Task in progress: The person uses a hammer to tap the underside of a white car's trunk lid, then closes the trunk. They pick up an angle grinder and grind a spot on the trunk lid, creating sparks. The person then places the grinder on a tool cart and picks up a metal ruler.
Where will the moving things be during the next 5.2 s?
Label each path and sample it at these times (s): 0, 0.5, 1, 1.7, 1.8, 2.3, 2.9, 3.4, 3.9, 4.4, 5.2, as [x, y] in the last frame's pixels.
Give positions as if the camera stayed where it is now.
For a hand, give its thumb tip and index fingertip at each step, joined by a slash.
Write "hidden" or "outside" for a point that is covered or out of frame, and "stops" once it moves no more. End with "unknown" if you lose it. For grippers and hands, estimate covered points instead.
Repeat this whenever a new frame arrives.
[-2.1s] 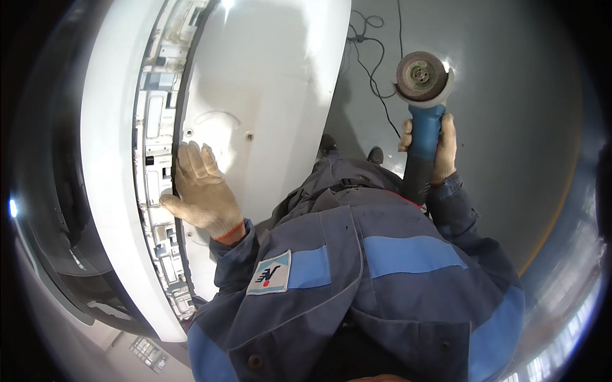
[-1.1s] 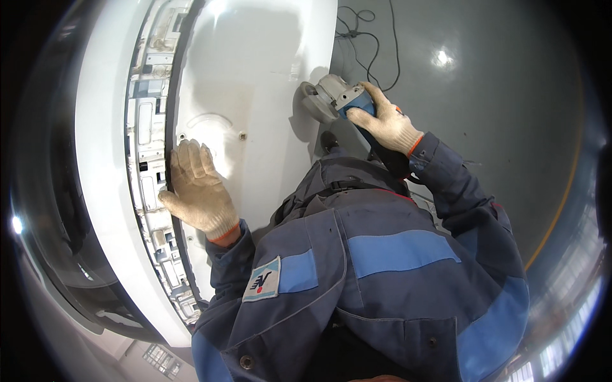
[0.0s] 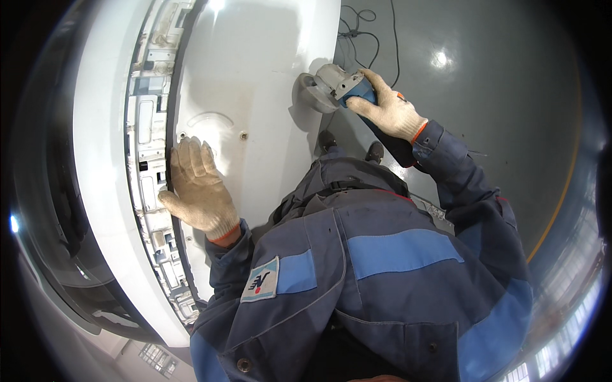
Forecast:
blue angle grinder: [360, 95] [362, 97] [363, 98] [365, 96] [365, 95] [366, 94] [368, 96] [369, 94] [370, 98] [371, 97] [372, 106]

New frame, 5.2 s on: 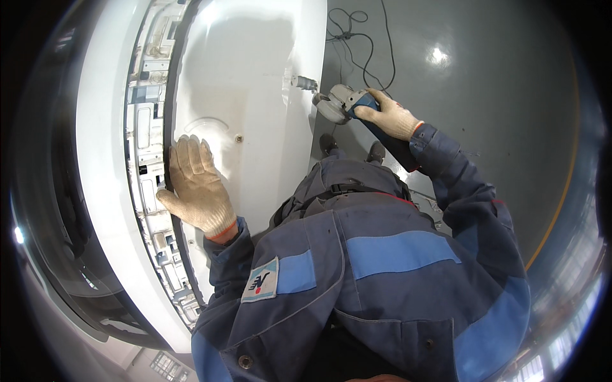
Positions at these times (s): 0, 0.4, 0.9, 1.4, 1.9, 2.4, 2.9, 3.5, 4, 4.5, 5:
blue angle grinder: [366, 106] [365, 98] [364, 99] [364, 97] [365, 101] [362, 100] [360, 96] [358, 98] [357, 98] [356, 92] [352, 95]
right hand: [357, 111]/[368, 92] [355, 104]/[366, 87] [355, 105]/[368, 89] [354, 102]/[365, 87] [354, 106]/[368, 89] [353, 108]/[364, 89] [351, 105]/[363, 86] [350, 106]/[363, 84] [348, 107]/[360, 81] [347, 103]/[361, 76] [345, 103]/[357, 75]

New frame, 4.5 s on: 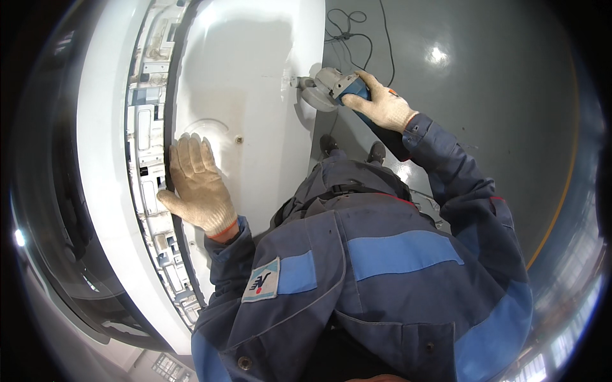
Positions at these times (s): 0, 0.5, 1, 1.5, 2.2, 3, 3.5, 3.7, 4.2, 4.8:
blue angle grinder: [355, 92] [351, 94] [349, 92] [348, 92] [380, 108] [354, 100] [348, 86] stops
left hand: [155, 195]/[174, 147] [155, 195]/[174, 147] [157, 194]/[173, 147] [156, 194]/[173, 147] [283, 110]/[249, 75] [320, 171]/[313, 149] [294, 185]/[288, 169] stops
right hand: [346, 103]/[359, 76] [344, 103]/[355, 74] [339, 103]/[351, 73] [339, 102]/[350, 72] [376, 105]/[382, 92] [345, 108]/[357, 77] [338, 95]/[349, 70] [340, 94]/[348, 67] stops

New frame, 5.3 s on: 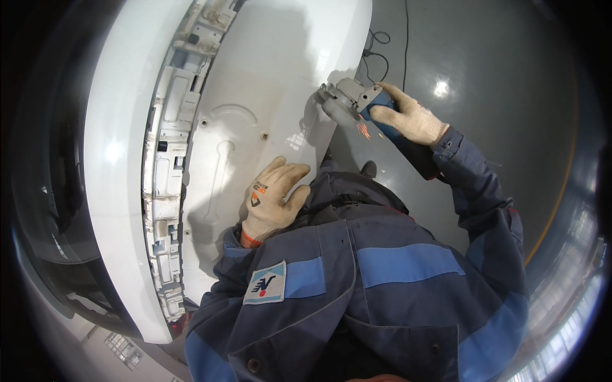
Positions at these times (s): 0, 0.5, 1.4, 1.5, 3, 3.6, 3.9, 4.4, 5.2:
blue angle grinder: [379, 106] [376, 105] [377, 102] [377, 103] [372, 98] [369, 102] [368, 99] [366, 98] [372, 100]
right hand: [372, 110]/[380, 86] [369, 110]/[378, 84] [371, 108]/[379, 86] [371, 108]/[379, 86] [362, 109]/[373, 77] [359, 111]/[370, 74] [357, 109]/[368, 75] [355, 108]/[367, 72] [361, 109]/[374, 76]

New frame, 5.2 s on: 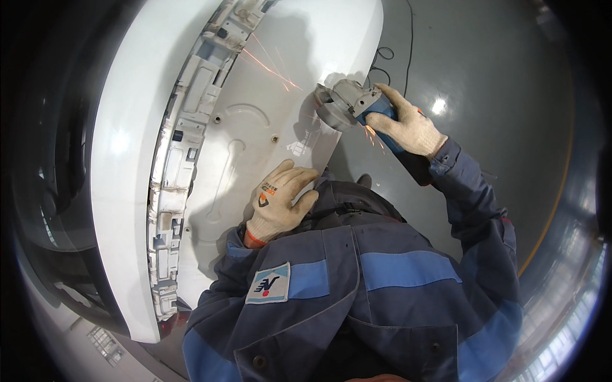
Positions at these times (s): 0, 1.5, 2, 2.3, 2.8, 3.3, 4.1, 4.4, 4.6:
blue angle grinder: [378, 111] [423, 163] [391, 136] [377, 123] [381, 116] [385, 114] stops
left hand: [314, 193]/[314, 174] [336, 105]/[342, 64] [379, 160]/[372, 155] [374, 135]/[376, 138] [381, 127]/[384, 129] [380, 125]/[385, 131] [382, 129]/[387, 130] [378, 128]/[389, 133] [381, 129]/[390, 134]
right hand: [368, 118]/[381, 88] [432, 154]/[413, 152] [387, 139]/[393, 120] [368, 128]/[378, 106] [370, 122]/[379, 98] [376, 115]/[376, 99] [371, 123]/[384, 92] stops

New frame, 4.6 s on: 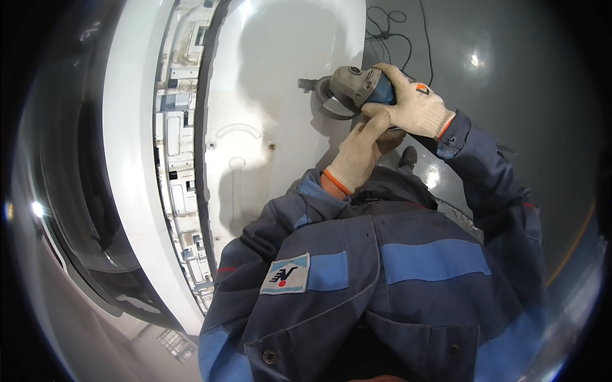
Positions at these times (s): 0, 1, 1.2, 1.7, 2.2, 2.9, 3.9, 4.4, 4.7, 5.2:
blue angle grinder: [380, 93] [384, 94] [384, 98] [384, 98] [382, 111] stops
left hand: [380, 114]/[397, 114] [384, 117]/[394, 117] [382, 116]/[394, 117] [380, 119]/[392, 120] [379, 129]/[390, 133] [378, 133]/[390, 135] [381, 129]/[392, 131] [385, 127]/[392, 130] [383, 127]/[391, 132] [384, 137]/[392, 135]
right hand: [367, 112]/[381, 70] [372, 110]/[386, 75] [373, 112]/[387, 77] [373, 113]/[389, 80] [370, 125]/[383, 89] [369, 130]/[381, 92] [371, 127]/[384, 90] [373, 126]/[388, 90] stops

